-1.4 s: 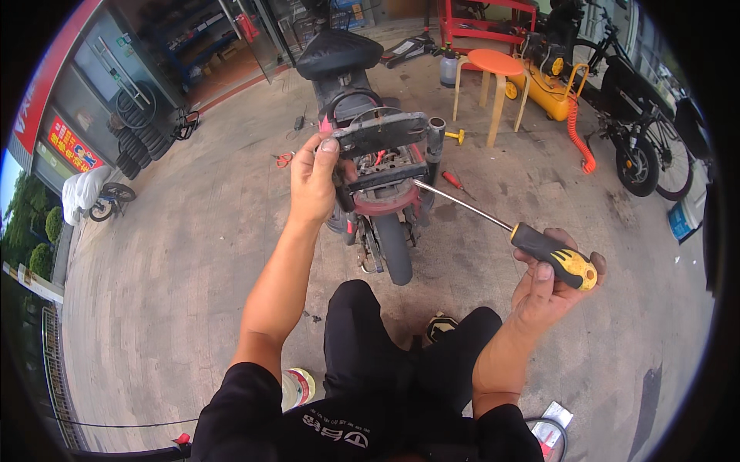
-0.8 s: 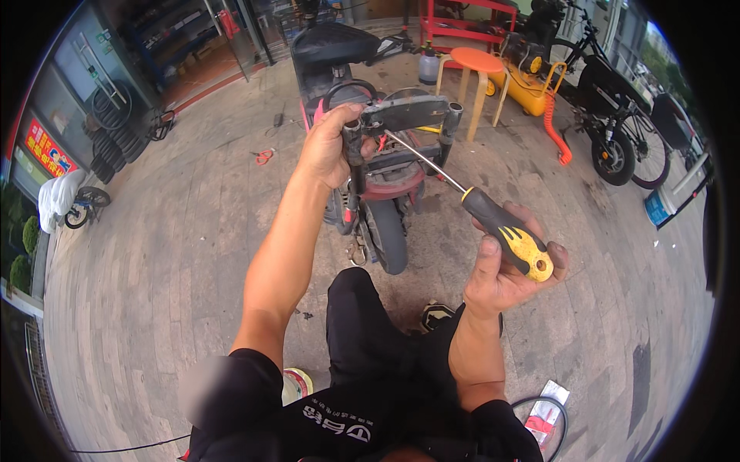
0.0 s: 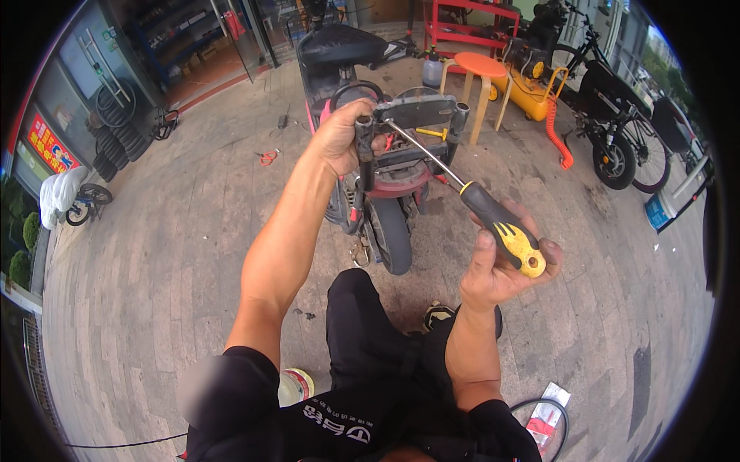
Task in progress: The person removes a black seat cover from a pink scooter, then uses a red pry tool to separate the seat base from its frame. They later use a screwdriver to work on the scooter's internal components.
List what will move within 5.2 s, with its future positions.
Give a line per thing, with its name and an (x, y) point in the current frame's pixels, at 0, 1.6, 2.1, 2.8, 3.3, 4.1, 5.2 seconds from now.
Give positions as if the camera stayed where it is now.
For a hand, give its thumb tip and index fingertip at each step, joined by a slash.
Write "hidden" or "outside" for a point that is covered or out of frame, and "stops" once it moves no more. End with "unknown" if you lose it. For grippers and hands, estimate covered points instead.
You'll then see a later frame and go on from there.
yellow and black screwdriver: (468, 192) (474, 195) (453, 269) (652, 241) (603, 97) (517, 55) (494, 43)
left hand: (371, 107)/(373, 106) (378, 105)/(389, 112) (379, 166)/(380, 170) (262, 181)/(262, 214) (523, 299)/(512, 299) (480, 109)/(484, 117) (540, 80)/(543, 90)
right hand: (480, 233)/(543, 239) (504, 276)/(543, 234) (479, 327)/(485, 284) (666, 251)/(654, 258) (606, 100)/(604, 105) (515, 54)/(518, 59) (497, 42)/(494, 43)

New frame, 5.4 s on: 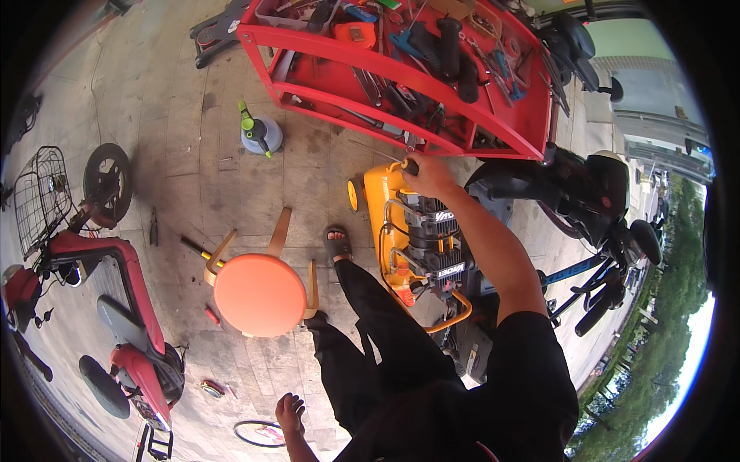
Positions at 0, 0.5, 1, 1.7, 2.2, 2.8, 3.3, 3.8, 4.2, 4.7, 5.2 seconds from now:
yellow and black screwdriver: (400, 163) (402, 135) (366, 143) (371, 149) (356, 156) (461, 120) (458, 134) (443, 131) (437, 121) (420, 92) (414, 87)
blue cordless impact wrench: hidden (408, 97) (408, 97) (408, 97) (408, 97) (408, 97) (408, 97) (408, 97) (408, 97) (401, 81) (383, 77)
left hand: (287, 396)/(289, 393) (313, 403)/(316, 401) (322, 395)/(324, 393) (313, 386)/(315, 384) (307, 380)/(310, 378) (304, 379)/(305, 377) (300, 377)/(300, 376) (295, 375)/(296, 372) (298, 374)/(298, 373) (298, 375)/(299, 374) (312, 377)/(312, 376)
right hand: (403, 174)/(406, 159) (401, 144)/(405, 133) (367, 151)/(368, 141) (374, 158)/(375, 150) (361, 164)/(359, 151) (450, 127)/(454, 126) (450, 114)/(451, 118) (438, 111)/(440, 111) (435, 88)/(444, 89) (405, 60)/(413, 57) (403, 58)/(401, 60)

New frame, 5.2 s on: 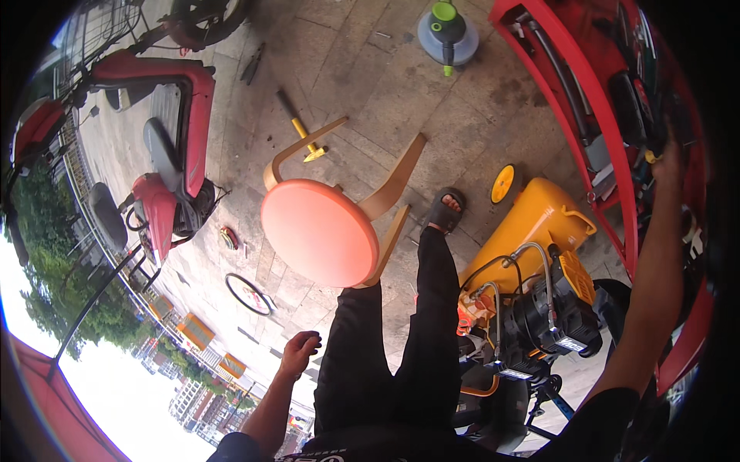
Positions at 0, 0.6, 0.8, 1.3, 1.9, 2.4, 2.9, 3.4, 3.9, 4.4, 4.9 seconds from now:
yellow and black screwdriver: (651, 152) hidden hidden hidden hidden hidden (290, 280) (310, 208) (332, 215) (245, 284) (204, 320)
black pliers: (252, 64) (252, 64) (252, 64) (252, 64) (252, 64) (254, 108) (205, 277) (211, 279) (203, 299) (186, 315) (145, 297)
blue cordless impact wrench: (636, 110) (644, 136) (646, 146) (650, 170) (493, 330) (330, 401) (261, 273) (284, 215) stops
left hand: (315, 338)/(317, 334) (310, 335)/(313, 331) (287, 332)/(288, 327) (251, 310)/(254, 306) (261, 85)/(254, 76) (255, 121)/(257, 119) (213, 289)/(219, 281) (221, 300)/(222, 299) (216, 310)/(217, 308) (200, 323)/(199, 317) (155, 303)/(154, 296)
right hand: (665, 116)/(658, 112) (668, 122)/(656, 116) (668, 130)/(656, 124) (678, 180)/(666, 171) (482, 396)/(499, 392) (326, 407)/(371, 424) (280, 284)/(290, 283) (301, 211)/(309, 210) (320, 215)/(334, 214) (245, 293)/(249, 282) (204, 327)/(206, 319)

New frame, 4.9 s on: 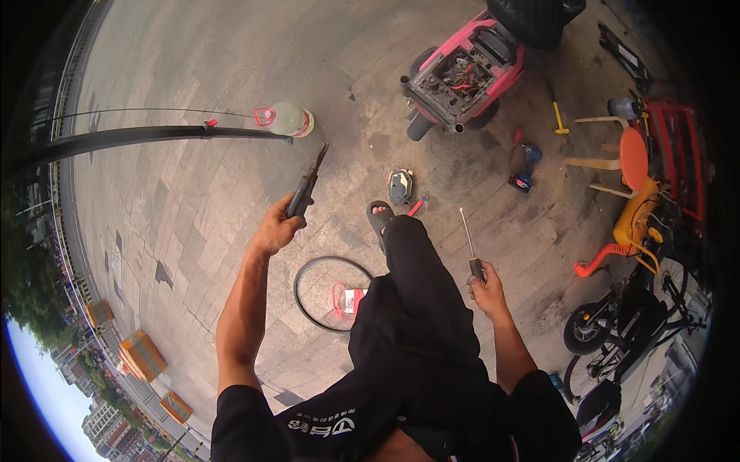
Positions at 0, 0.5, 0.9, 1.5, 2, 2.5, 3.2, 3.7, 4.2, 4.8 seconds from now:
yellow and black screwdriver: (475, 261) (378, 199) (357, 184) (341, 174) (389, 153) (339, 215) (319, 203) (343, 210) (353, 157) (347, 156)
black pliers: (306, 185) (358, 53) (398, 52) (395, 51) (449, 84) (445, 96) stops
left hand: (303, 222)/(310, 203) (315, 65)/(334, 69) (364, 45)/(376, 57) (369, 41)/(377, 51) (423, 97)/(437, 91) (265, 91)/(290, 95) (248, 70)/(262, 69) (246, 44)/(270, 64) (260, 57)/(272, 66) (246, 65)/(249, 70)
right hand: (471, 278)/(474, 262) (367, 219)/(383, 202) (334, 196)/(361, 190) (321, 171)/(337, 176) (365, 147)/(374, 148) (319, 203)/(317, 208) (285, 209)/(288, 210) (319, 205)/(323, 207) (329, 157)/(333, 156) (326, 150)/(335, 153)

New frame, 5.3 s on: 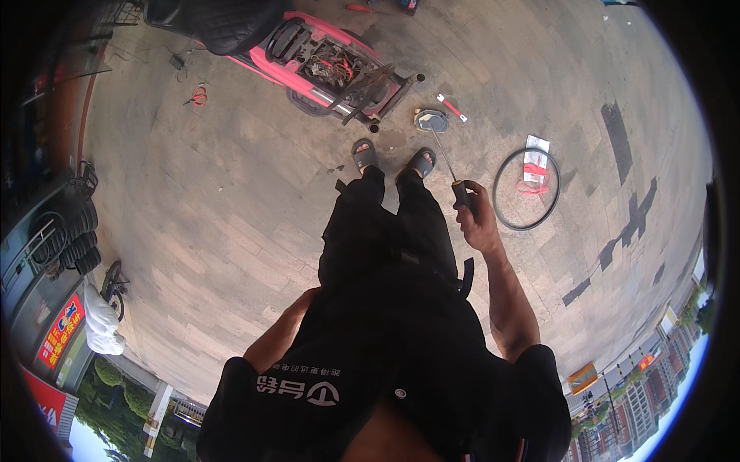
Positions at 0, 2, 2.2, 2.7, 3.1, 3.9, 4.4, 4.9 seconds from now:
yellow and black screwdriver: (458, 185) (430, 170) (430, 170) (422, 166) (419, 167) (407, 168) (409, 163) (416, 160)
black pliers: (362, 88) (344, 130) stops
left hand: (332, 299)/(336, 287) (311, 161)/(324, 136) (314, 158)/(326, 137) (319, 160)/(317, 149) stops
right hand: (460, 206)/(463, 185) (448, 193)/(456, 182) (448, 193)/(455, 182) (441, 187)/(448, 180) (445, 183)/(442, 177) (441, 182)/(426, 183) (439, 180)/(426, 183) (455, 181)/(438, 178)

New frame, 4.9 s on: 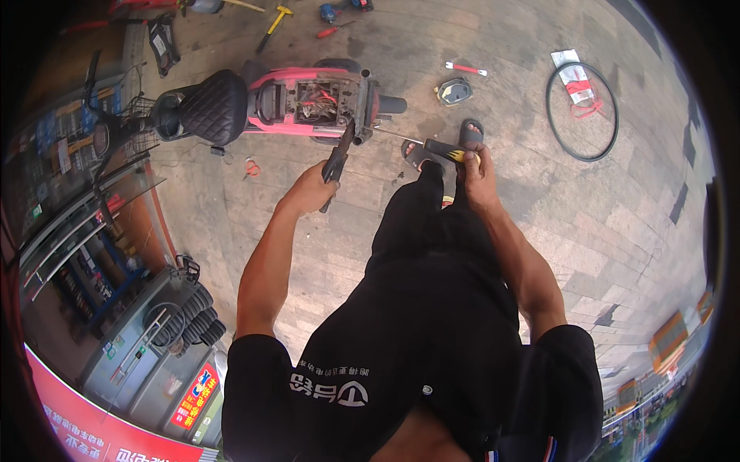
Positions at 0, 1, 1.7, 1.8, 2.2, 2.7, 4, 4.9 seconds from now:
yellow and black screwdriver: (427, 144) (426, 140) (427, 140) (425, 140) (424, 139) (440, 133) (435, 163) (508, 119)
black pliers: (340, 154) (338, 154) (338, 156) (337, 156) (335, 156) (337, 156) (340, 149) (475, 134)
left hand: (336, 185)/(335, 177) (338, 184)/(334, 181) (337, 185)/(335, 180) (336, 186)/(334, 178) (335, 185)/(333, 177) (337, 185)/(335, 179) (343, 181)/(338, 171) (477, 150)/(474, 150)
right hand: (473, 145)/(459, 150) (468, 138)/(458, 143) (470, 140)/(459, 143) (464, 144)/(456, 145) (463, 137)/(454, 142) (480, 138)/(477, 132) (402, 124)/(407, 133) (486, 102)/(489, 105)

